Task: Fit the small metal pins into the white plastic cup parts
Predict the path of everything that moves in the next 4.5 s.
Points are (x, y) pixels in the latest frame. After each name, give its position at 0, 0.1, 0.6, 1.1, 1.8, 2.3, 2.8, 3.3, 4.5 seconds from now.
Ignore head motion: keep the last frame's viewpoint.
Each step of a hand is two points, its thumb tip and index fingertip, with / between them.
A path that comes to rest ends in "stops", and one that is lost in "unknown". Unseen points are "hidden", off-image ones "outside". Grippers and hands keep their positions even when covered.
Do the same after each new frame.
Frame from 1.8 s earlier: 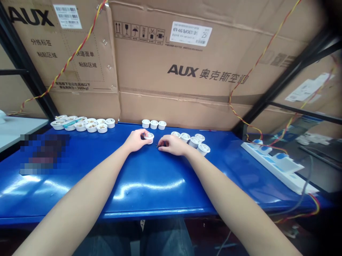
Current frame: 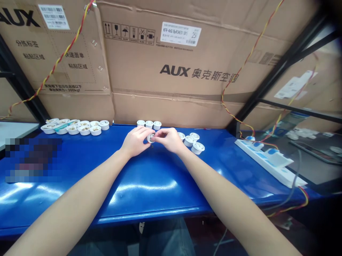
white plastic cup part: (151, 137) (151, 137) (157, 133) (172, 135) stops
white plastic cup part: (141, 124) (141, 124) (141, 124) (141, 124) (144, 136) (144, 136) (144, 136) (144, 137) (151, 138)
small metal pin: hidden hidden hidden hidden hidden hidden hidden (154, 146) (154, 135)
left hand: (151, 141)/(155, 134) (151, 140)/(154, 133) (149, 140)/(151, 126) (143, 133)/(140, 123) (146, 140)/(144, 138) (147, 140)/(145, 138) (146, 140)/(144, 138) (146, 141)/(143, 139) (150, 142)/(154, 134)
right hand: (151, 138)/(153, 139) (152, 137)/(153, 138) (152, 136)/(154, 128) (164, 136)/(163, 133) (155, 142)/(149, 142) (155, 149)/(152, 149) (156, 148)/(153, 149) (157, 148)/(155, 149) (155, 135)/(155, 138)

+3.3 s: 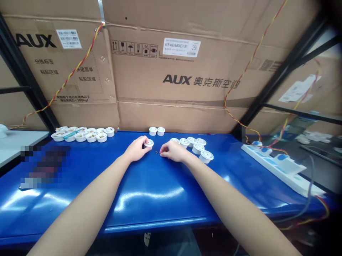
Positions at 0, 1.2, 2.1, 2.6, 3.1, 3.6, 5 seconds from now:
white plastic cup part: (149, 144) (156, 145) (156, 143) (159, 141) (170, 143) (173, 142) hidden
white plastic cup part: (153, 131) (153, 131) (153, 131) (153, 131) (153, 131) (152, 137) (149, 142)
small metal pin: (159, 152) (159, 141) (158, 141) hidden hidden hidden hidden
left hand: (151, 148)/(148, 146) (154, 149)/(158, 140) (157, 149)/(159, 139) (155, 146)/(156, 137) (150, 139)/(154, 130) (152, 141)/(152, 138) (151, 145)/(148, 142)
right hand: (162, 155)/(160, 156) (160, 142)/(159, 145) (159, 142)/(159, 144) (156, 145)/(155, 136) (167, 145)/(168, 139) (155, 155)/(154, 152) (160, 145)/(159, 147)

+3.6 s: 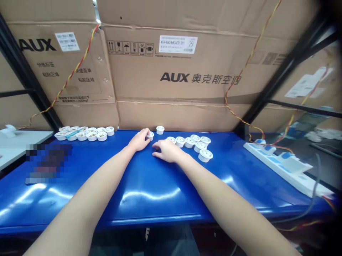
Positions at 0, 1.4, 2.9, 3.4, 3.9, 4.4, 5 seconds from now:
white plastic cup part: (150, 135) (147, 140) hidden hidden (145, 141) (150, 140) (152, 138)
left hand: (150, 139)/(150, 136) (149, 143)/(147, 140) (151, 145)/(155, 141) (156, 141)/(156, 141) (148, 146)/(147, 135) (151, 144)/(151, 137) (153, 143)/(152, 137)
right hand: (153, 153)/(152, 149) (158, 143)/(157, 145) (158, 141)/(158, 144) (156, 140)/(156, 142) (158, 139)/(158, 141) (155, 140)/(155, 141) (154, 140)/(155, 141)

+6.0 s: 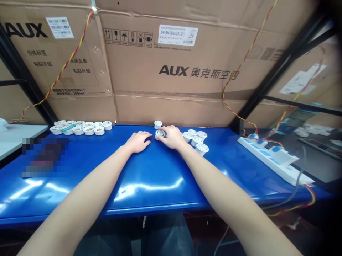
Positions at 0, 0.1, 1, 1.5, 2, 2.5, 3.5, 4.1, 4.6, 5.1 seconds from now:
white plastic cup part: (160, 134) (161, 135) (166, 134) (167, 133) (167, 133) (167, 133) (167, 133) hidden hidden hidden
white plastic cup part: (158, 124) (158, 124) (159, 124) (136, 128) (138, 136) (142, 138) (140, 139) (144, 139) (147, 141) (147, 138)
left hand: (150, 141)/(153, 136) (150, 141)/(153, 136) (159, 127)/(160, 122) (135, 131)/(137, 129) (141, 139)/(140, 137) (144, 144)/(145, 134) (148, 137)/(148, 139) (147, 145)/(146, 136) (149, 145)/(152, 136) (150, 144)/(149, 136)
right hand: (158, 137)/(159, 130) (158, 137)/(159, 131) (164, 135)/(165, 130) (151, 137)/(148, 137) (151, 138)/(149, 139) (152, 138)/(150, 140) (148, 138)/(148, 139) (153, 135)/(152, 137) (151, 140)/(150, 141) (148, 141)/(148, 137)

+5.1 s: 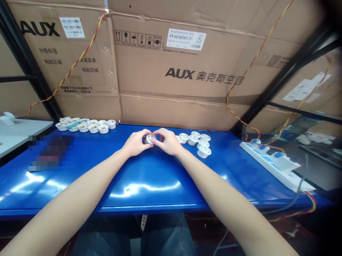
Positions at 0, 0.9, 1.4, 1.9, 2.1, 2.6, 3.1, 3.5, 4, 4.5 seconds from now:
left hand: (154, 145)/(153, 137) (145, 143)/(149, 135) (147, 144)/(150, 137) (147, 144)/(149, 137) (147, 144)/(150, 137) (147, 144)/(149, 137) (148, 144)/(148, 136) (146, 144)/(148, 136) (145, 143)/(151, 143) (144, 142)/(150, 141)
right hand: (152, 141)/(152, 137) (157, 145)/(155, 139) (154, 147)/(152, 139) (154, 148)/(151, 138) (154, 148)/(150, 139) (154, 147)/(151, 139) (158, 145)/(157, 137) (157, 145)/(153, 135) (159, 144)/(153, 142) (158, 143)/(152, 141)

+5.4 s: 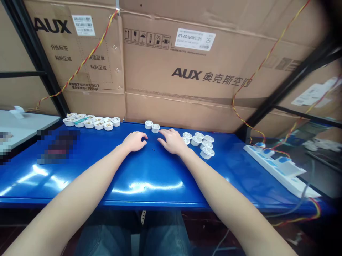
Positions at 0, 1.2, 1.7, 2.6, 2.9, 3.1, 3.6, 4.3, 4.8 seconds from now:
white plastic cup part: (187, 136) hidden hidden (163, 136) (166, 135) (165, 137) (165, 139) (168, 134) (164, 127)
white plastic cup part: (185, 141) (176, 139) (168, 137) (155, 138) (153, 136) (152, 135) (152, 137) (145, 132) (143, 125)
left hand: (145, 141)/(148, 139) (162, 155)/(166, 145) (161, 151)/(164, 140) (153, 141)/(158, 135) (153, 140)/(152, 135) (153, 139)/(149, 137) (149, 138)/(158, 133) (147, 136)/(146, 130) (146, 136)/(144, 133)
right hand: (159, 139)/(158, 132) (170, 141)/(172, 134) (166, 142)/(166, 131) (161, 142)/(158, 130) (164, 141)/(165, 126) (165, 142)/(162, 132) (169, 141)/(160, 136) (166, 138)/(171, 134) (163, 135)/(163, 132)

